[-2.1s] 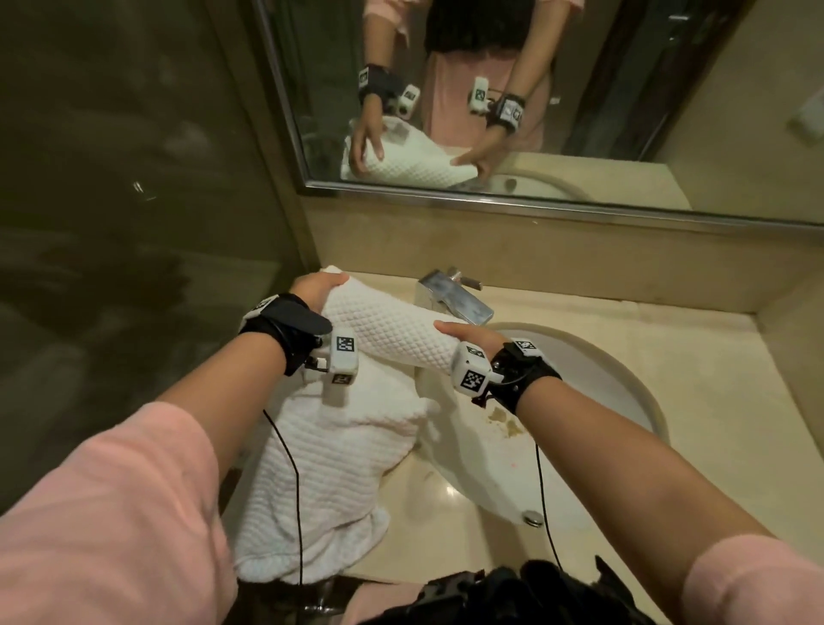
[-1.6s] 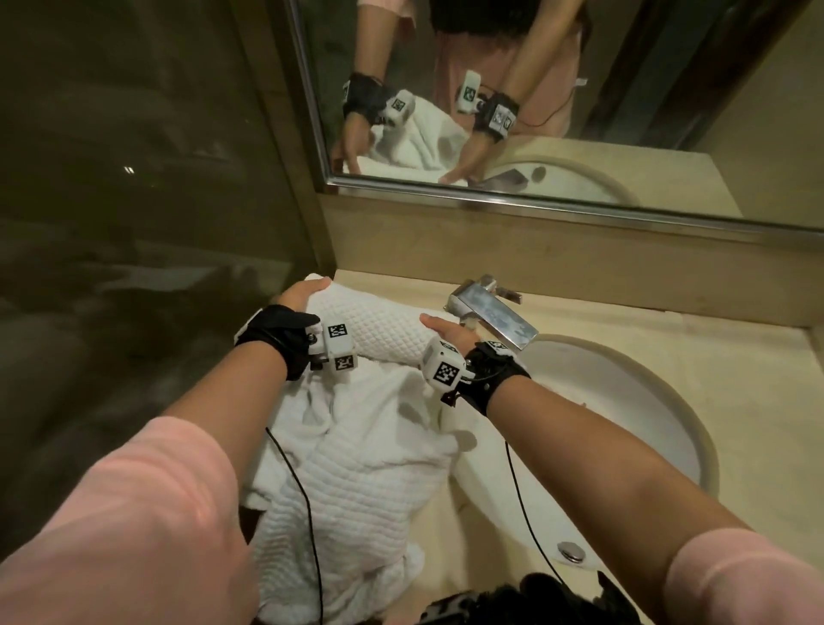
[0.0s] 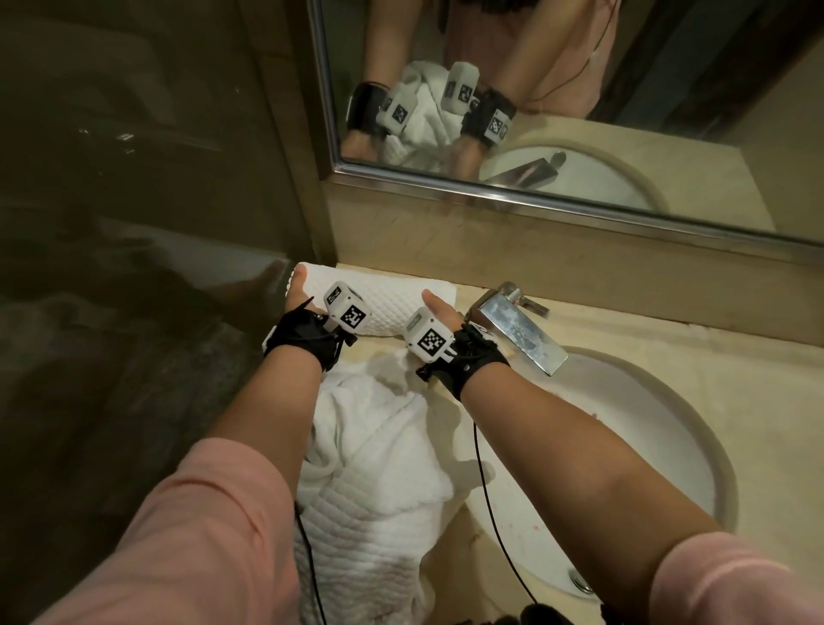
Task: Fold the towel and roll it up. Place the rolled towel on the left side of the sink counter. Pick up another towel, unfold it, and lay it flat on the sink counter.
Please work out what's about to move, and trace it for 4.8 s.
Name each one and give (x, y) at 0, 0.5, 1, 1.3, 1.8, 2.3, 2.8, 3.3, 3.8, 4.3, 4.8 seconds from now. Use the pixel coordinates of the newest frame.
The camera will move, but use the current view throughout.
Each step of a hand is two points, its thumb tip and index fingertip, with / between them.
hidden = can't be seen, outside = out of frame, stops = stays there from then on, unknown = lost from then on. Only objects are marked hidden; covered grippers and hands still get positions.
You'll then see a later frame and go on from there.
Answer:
white textured towel with embossed logo: (373, 487) (373, 487) (373, 487) (373, 487) (373, 487) (341, 491) (353, 496) (428, 597) outside outside outside
left hand: (311, 265)/(335, 280) (303, 271)/(319, 290) (306, 292)/(317, 303) unknown
right hand: (423, 296)/(413, 325) (419, 301)/(419, 324) (429, 321)/(437, 325) (433, 328)/(431, 328) (395, 380)/(395, 368) (378, 444)/(410, 384) (440, 470)/(431, 445) outside unknown

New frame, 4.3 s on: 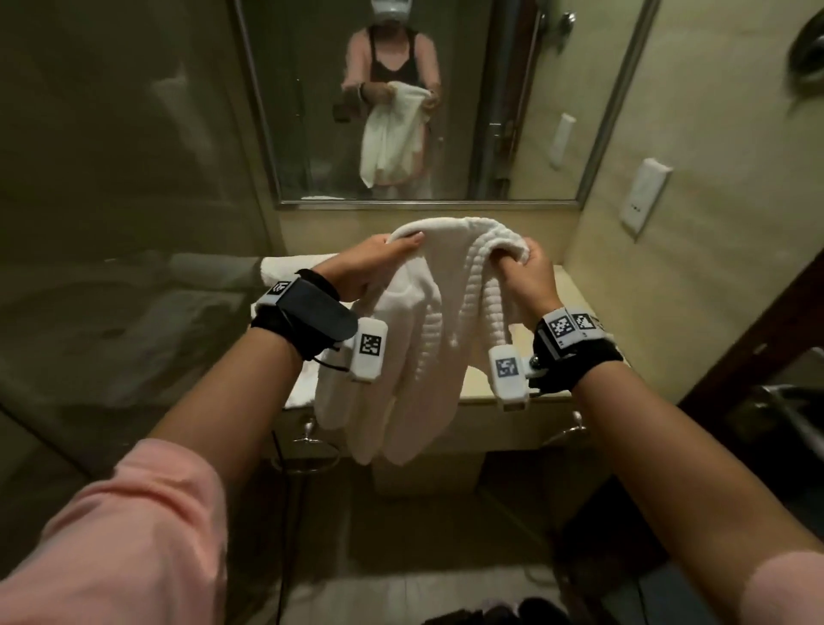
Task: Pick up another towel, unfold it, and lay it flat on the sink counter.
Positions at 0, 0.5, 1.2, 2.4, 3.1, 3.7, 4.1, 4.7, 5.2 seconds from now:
white textured towel with embossed logo: (422, 329) (519, 368) (607, 406) (639, 413) (567, 352) (596, 400) (623, 427) (586, 378) (546, 405)
left hand: (423, 238)/(426, 265) (498, 301)/(504, 334) (564, 387)/(575, 371) (616, 330)/(615, 351) (555, 260)/(561, 253) (563, 309)/(565, 318) (616, 339)/(622, 345) (582, 244)/(579, 260) (552, 257)/(539, 277)
right hand: (492, 252)/(496, 248) (603, 292)/(585, 275) (664, 319)/(647, 301) (756, 308)/(716, 316) (685, 327)/(661, 311) (661, 304)/(650, 298) (648, 311)/(642, 313) (651, 364)/(680, 376) (640, 358)/(651, 372)

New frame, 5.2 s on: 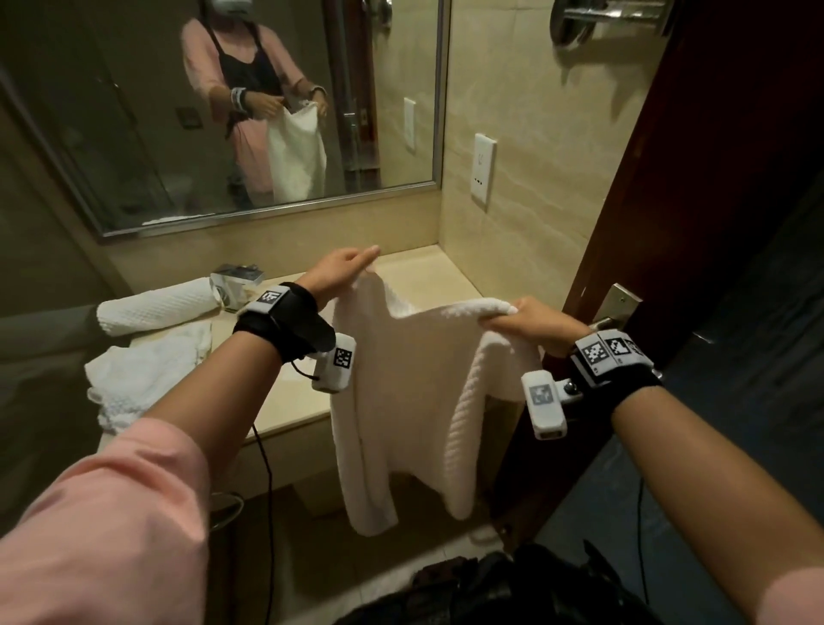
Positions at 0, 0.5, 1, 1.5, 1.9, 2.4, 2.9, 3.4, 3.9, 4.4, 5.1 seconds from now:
white textured towel with embossed logo: (415, 393) (471, 409) (460, 368) (435, 343) (425, 342) (402, 351) (397, 380) (392, 402) (384, 391) (381, 328) (386, 303)
left hand: (383, 248)/(378, 270) (489, 321)/(501, 288) (487, 276)/(486, 252) (433, 236)/(434, 221) (406, 222)/(422, 217) (367, 231)/(386, 227) (282, 263)/(289, 262) (266, 261)/(278, 265) (243, 261)/(243, 256) (253, 236)/(245, 231) (281, 221)/(280, 223)
right hand: (481, 327)/(491, 338) (457, 289)/(473, 295) (479, 248)/(485, 249) (456, 309)/(443, 328) (466, 369)/(450, 352) (466, 328)/(465, 342) (465, 287)/(472, 294) (511, 363)/(515, 347) (526, 271)/(517, 274) (477, 197)/(477, 201) (433, 197)/(429, 203)

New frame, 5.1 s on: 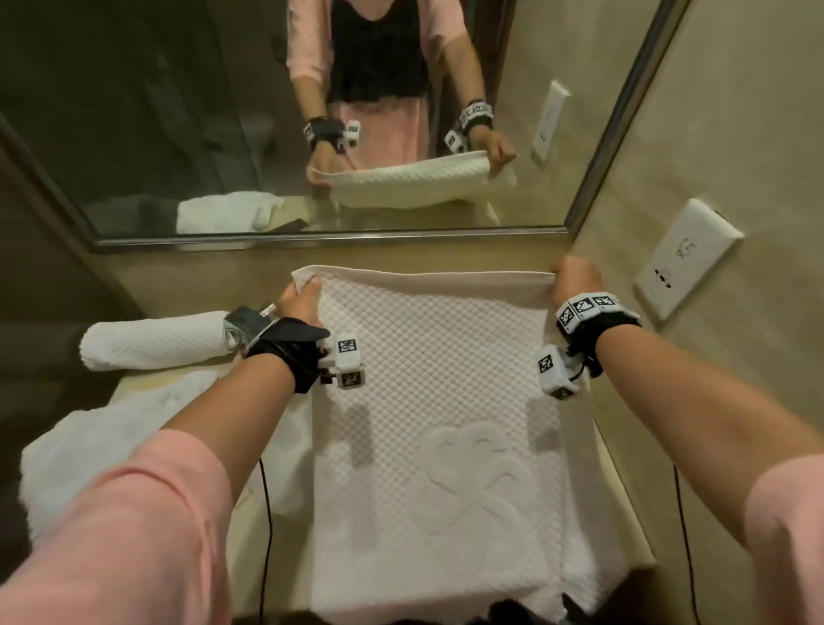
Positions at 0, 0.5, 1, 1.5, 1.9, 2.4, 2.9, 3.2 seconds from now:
white textured towel with embossed logo: (451, 445) (440, 420) (446, 419) (444, 419) (444, 419) (446, 418) (447, 424) (444, 432)
left hand: (321, 280)/(322, 277) (333, 297)/(330, 309) (340, 311)/(329, 318) (333, 313)/(321, 318) (332, 314)/(316, 312) (355, 318)/(348, 316) (344, 324)/(350, 324) (347, 322)/(349, 328)
right hand: (568, 280)/(556, 282) (526, 294)/(526, 298) (524, 332)/(538, 311) (519, 306)/(526, 315) (523, 310)/(535, 309) (508, 315)/(517, 307) (507, 323)/(520, 307) (511, 331)/(520, 323)

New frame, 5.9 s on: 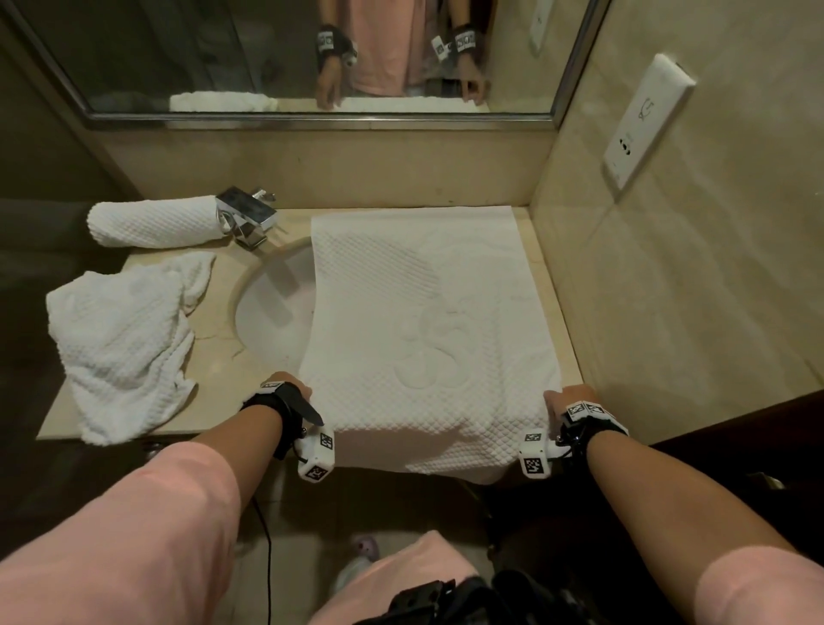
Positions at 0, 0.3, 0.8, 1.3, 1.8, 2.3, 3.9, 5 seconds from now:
left hand: (323, 426)/(298, 398) (310, 398)/(292, 397) (308, 406)/(290, 405) (301, 430)/(297, 423) (297, 440)/(305, 445) (324, 437)/(309, 448) (329, 239)/(316, 254) (321, 220)/(331, 216)
right hand: (550, 399)/(555, 407) (548, 411)/(555, 405) (569, 391)/(578, 401) (531, 428)/(552, 431) (548, 420)/(550, 426) (568, 408)/(580, 412) (496, 252)/(500, 247) (427, 224)/(431, 212)

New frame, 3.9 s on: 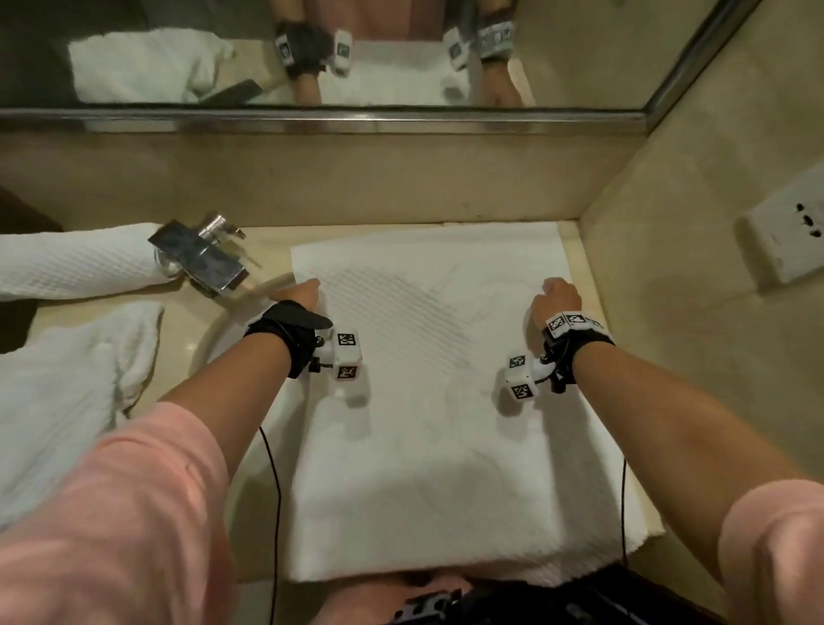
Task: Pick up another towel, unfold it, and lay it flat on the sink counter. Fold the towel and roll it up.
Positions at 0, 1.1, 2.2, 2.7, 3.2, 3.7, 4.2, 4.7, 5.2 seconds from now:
white textured towel with embossed logo: (444, 393) (437, 391) (445, 397) (460, 420) (453, 435) (426, 407) (434, 386) (433, 386) (452, 384)
left hand: (320, 279)/(303, 292) (308, 250)/(321, 243) (354, 326)/(357, 307) (351, 455)/(346, 444) (310, 448)/(307, 426) (286, 392)/(282, 399) (304, 370)/(304, 368) (315, 363)/(329, 347) (340, 305)/(339, 276)
right hand: (542, 297)/(545, 285) (450, 253)/(454, 231) (558, 408)/(569, 390) (597, 552)/(613, 518) (587, 537)/(589, 517) (420, 445)/(421, 446) (291, 454)/(341, 440) (298, 455)/(307, 465) (375, 475)/(374, 479)

